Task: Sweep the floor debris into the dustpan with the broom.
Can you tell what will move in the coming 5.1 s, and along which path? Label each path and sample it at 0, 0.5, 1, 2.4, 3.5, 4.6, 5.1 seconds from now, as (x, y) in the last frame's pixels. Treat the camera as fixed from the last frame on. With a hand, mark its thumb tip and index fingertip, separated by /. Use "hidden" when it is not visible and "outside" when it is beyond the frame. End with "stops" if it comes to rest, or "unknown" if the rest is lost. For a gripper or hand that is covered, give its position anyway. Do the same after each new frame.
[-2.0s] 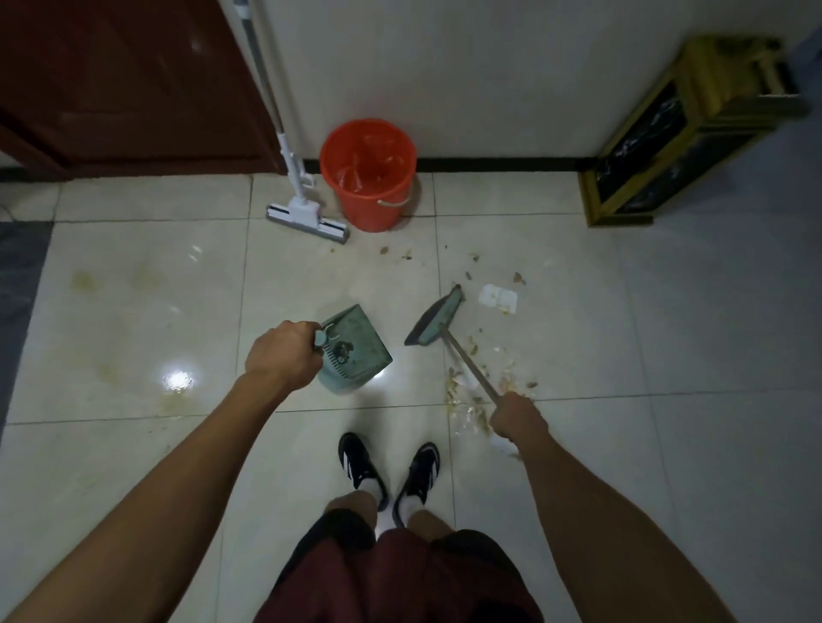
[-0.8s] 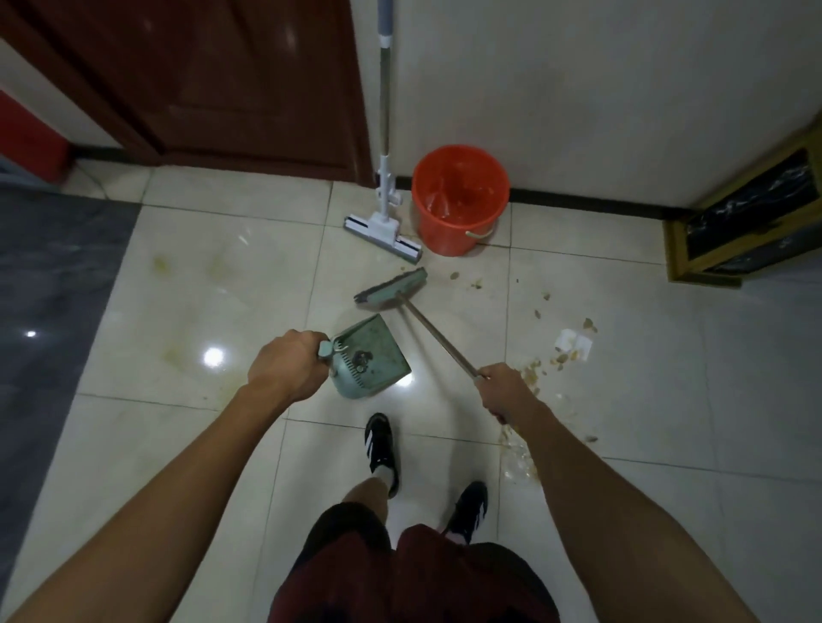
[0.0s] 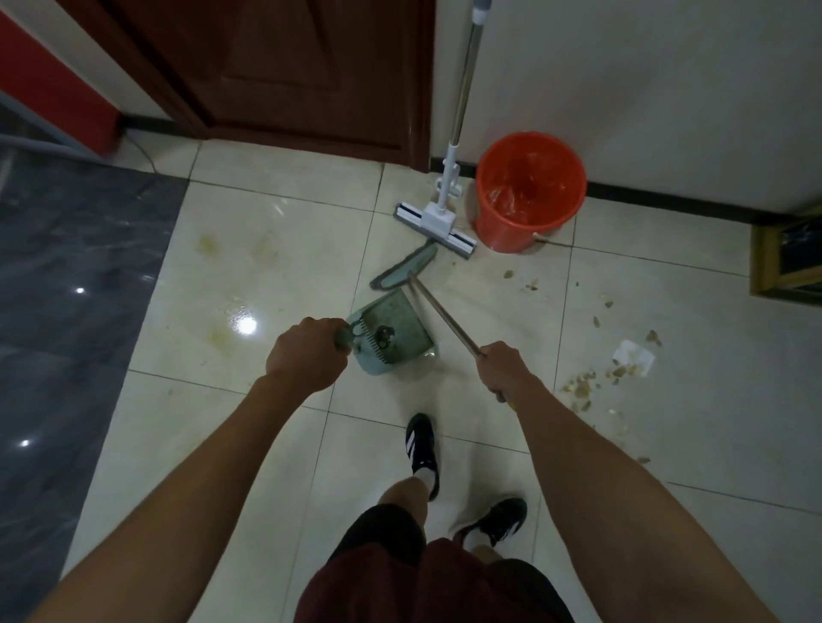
green long-handled dustpan: (388, 333) (473, 388) (579, 438) (622, 330) (717, 376) (776, 330) (760, 466)
green broom with metal handle: (415, 280) (521, 335) (639, 392) (673, 333) (758, 380) (789, 387) (754, 531)
paper and food scraps: (591, 383) (591, 383) (591, 383) (591, 383) (591, 383) (591, 383) (636, 500)
left hand: (340, 342)/(345, 340) (429, 382)/(431, 380) (529, 417)/(531, 417) (578, 311)/(582, 314) (686, 345)/(683, 343) (759, 290)/(747, 291) (750, 419)/(741, 418)
right hand: (487, 361)/(480, 368) (569, 438)/(558, 436) (676, 511)/(665, 508) (686, 442)/(681, 441) (736, 511)/(732, 504) (739, 473)/(729, 478) (670, 603)/(656, 594)

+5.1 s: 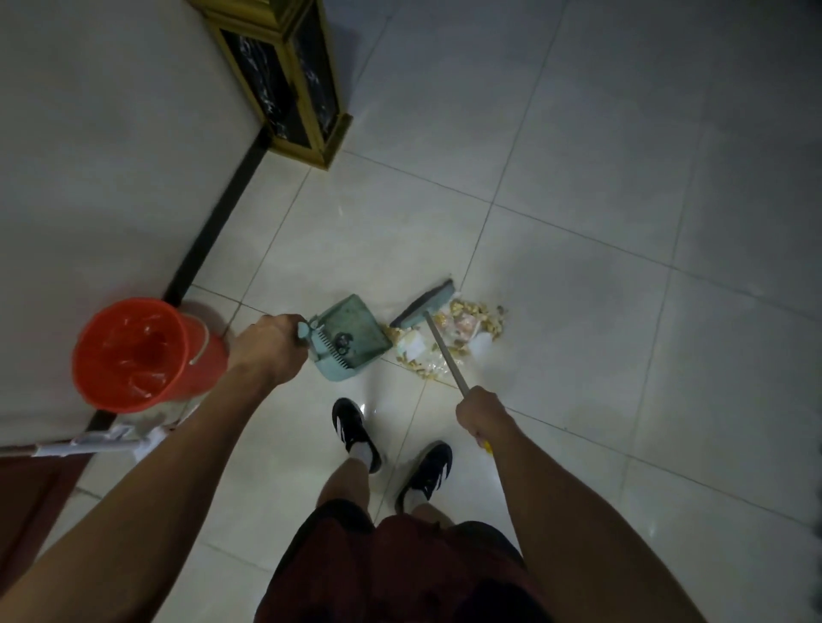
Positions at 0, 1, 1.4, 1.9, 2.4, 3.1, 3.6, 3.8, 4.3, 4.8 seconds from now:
green long-handled dustpan: (347, 338) (278, 427) (304, 433) (389, 435) (408, 441) (424, 428) (432, 426) (428, 427) (422, 416) (400, 428)
green broom with metal handle: (429, 319) (331, 357) (376, 379) (464, 397) (470, 356) (543, 336) (540, 340) (525, 350) (476, 375) (432, 401)
paper and food scraps: (452, 334) (425, 359) (440, 360) (485, 360) (481, 354) (481, 354) (481, 354) (476, 354) (444, 372) (410, 401)
clear plastic wrapper: (439, 367) (439, 367) (439, 367) (439, 367) (439, 367) (439, 367) (439, 367) (439, 367) (463, 379) (459, 394)
left hand: (301, 342)/(303, 343) (234, 440)/(233, 430) (263, 436)/(265, 428) (351, 426)/(350, 415) (371, 431)/(370, 424) (380, 430)/(384, 429) (390, 421)/(390, 423) (384, 422)/(384, 424) (377, 432)/(378, 430) (366, 435)/(368, 433)
right hand: (468, 409)/(469, 408) (408, 429)/(413, 421) (452, 458)/(455, 451) (535, 484)/(535, 474) (523, 485)/(520, 486) (576, 428)/(577, 420) (571, 430)/(573, 421) (558, 441)/(558, 427) (523, 483)/(520, 465) (496, 524)/(486, 498)

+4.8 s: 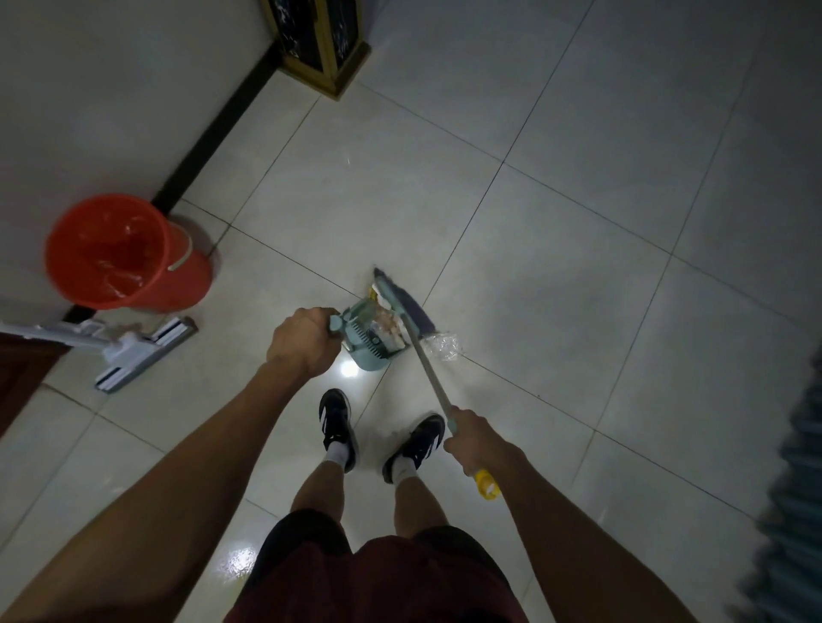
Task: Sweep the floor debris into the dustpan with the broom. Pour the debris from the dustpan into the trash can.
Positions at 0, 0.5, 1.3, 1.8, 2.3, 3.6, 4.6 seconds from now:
green long-handled dustpan: (370, 334) (355, 339) (269, 357) (212, 329) (223, 322) outside outside
green broom with metal handle: (407, 320) (379, 329) (310, 274) (307, 271) (249, 292) (126, 182) outside
paper and food scraps: (387, 325) (355, 327) (282, 344) (240, 326) (258, 315) (101, 256) outside
left hand: (334, 334)/(336, 334) (312, 340)/(315, 340) (200, 366)/(201, 364) (152, 346)/(156, 344) (174, 340)/(179, 339) outside outside
right hand: (452, 443)/(447, 420) (458, 460)/(444, 430) (408, 364)/(402, 345) (376, 354)/(373, 344) (349, 385)/(346, 365) (289, 295)/(283, 297) (151, 329)/(144, 322)

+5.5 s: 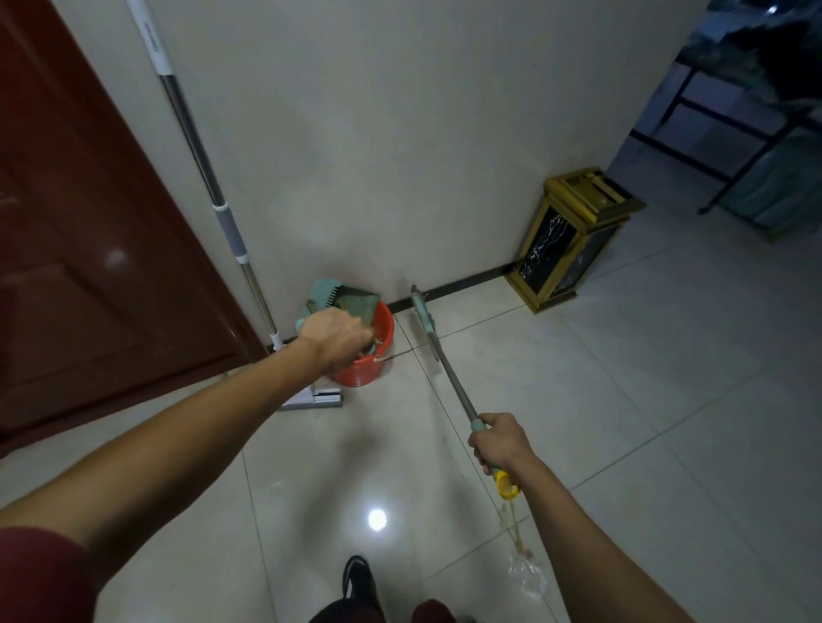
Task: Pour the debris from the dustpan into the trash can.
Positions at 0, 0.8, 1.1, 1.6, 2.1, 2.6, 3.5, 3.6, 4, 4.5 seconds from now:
green long-handled dustpan: (342, 306) (362, 330) (346, 322) (366, 341) (392, 328) (450, 371) (474, 492) (460, 487) (410, 441) (395, 423)
green broom with metal handle: (430, 331) (435, 362) (431, 362) (432, 365) (461, 365) (506, 378) (534, 445) (518, 434) (452, 380) (436, 383)
left hand: (356, 341)/(360, 339) (379, 400)/(370, 391) (376, 374)/(366, 366) (378, 398)/(372, 393) (409, 400)/(399, 387) (408, 381)/(410, 364) (429, 475)/(429, 469) (415, 473)/(416, 466) (362, 442)/(363, 440) (353, 426)/(358, 424)
right hand: (477, 444)/(476, 425) (481, 472)/(475, 463) (478, 468)/(473, 457) (480, 470)/(473, 465) (506, 472)/(501, 471) (557, 499)/(549, 485) (572, 566)/(565, 560) (554, 552)/(548, 546) (471, 474)/(469, 470) (458, 469)/(456, 474)

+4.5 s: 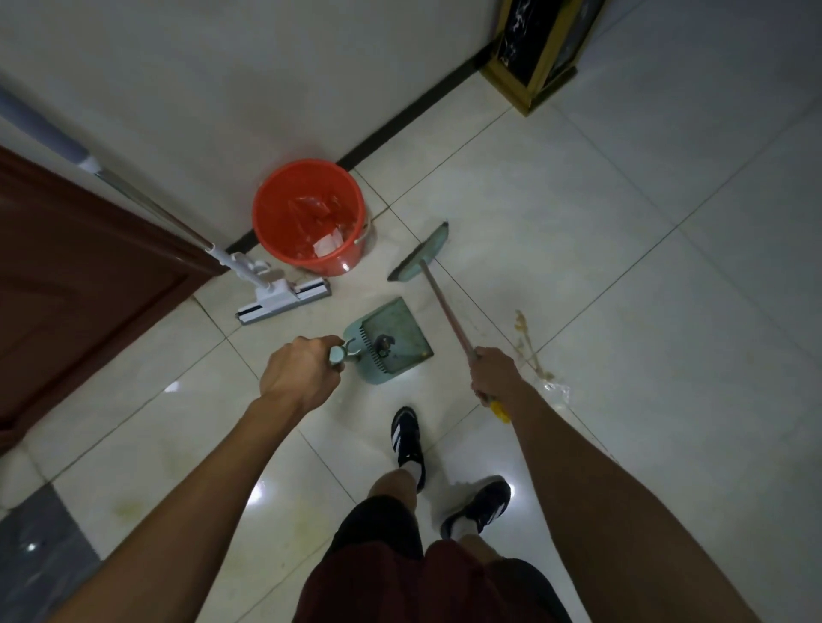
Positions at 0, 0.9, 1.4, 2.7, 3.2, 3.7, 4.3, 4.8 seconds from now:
green long-handled dustpan: (387, 340) (540, 435) (562, 442) (543, 400) (545, 398) (532, 400) (491, 383) (482, 385)
green broom with metal handle: (425, 266) (616, 426) (643, 411) (674, 463) (584, 404) (566, 382) (557, 387) (509, 345)
clear plastic wrapper: (555, 393) (555, 393) (555, 393) (555, 393) (510, 366) (465, 340) (439, 335) (436, 336)
left hand: (336, 362)/(341, 356) (487, 439)/(490, 424) (502, 429)/(504, 425) (531, 367)/(520, 361) (539, 366)/(526, 357) (520, 360)/(505, 353) (463, 350)/(448, 346) (463, 346)/(451, 341)
right hand: (475, 361)/(473, 363) (645, 564)/(639, 555) (641, 528)/(627, 528) (613, 577)/(611, 564) (543, 538)/(538, 521) (555, 565)/(560, 534) (532, 522)/(537, 505) (527, 525)/(532, 493)

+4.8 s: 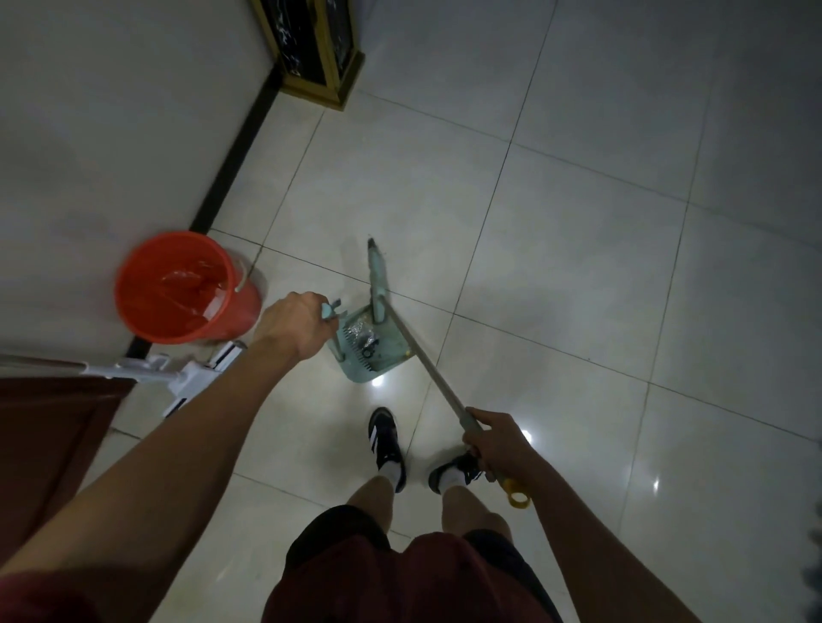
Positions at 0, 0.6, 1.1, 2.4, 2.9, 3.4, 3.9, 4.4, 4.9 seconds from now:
green long-handled dustpan: (371, 342) (333, 352) (342, 373) (128, 378) outside (33, 304) (49, 258) (124, 229) (120, 245)
green broom with metal handle: (384, 298) (404, 278) (346, 328) (325, 271) (192, 255) (191, 234) (229, 198) (261, 198) (268, 210)
clear plastic wrapper: (362, 335) (328, 350) (334, 361) (135, 295) (62, 311) (140, 311) hidden hidden hidden
left hand: (335, 318)/(324, 320) (293, 347)/(282, 348) (309, 362)/(298, 367) outside outside (120, 362)/(125, 354) (174, 291)/(179, 294) (239, 266)/(230, 270) (235, 268)/(219, 280)
right hand: (472, 436)/(468, 409) (467, 383)/(466, 372) (450, 431)/(442, 409) (454, 348)/(446, 349) (329, 314)/(322, 317) (308, 277)/(303, 280) (340, 239)/(337, 239) (364, 233)/(360, 232) (381, 241)/(376, 244)

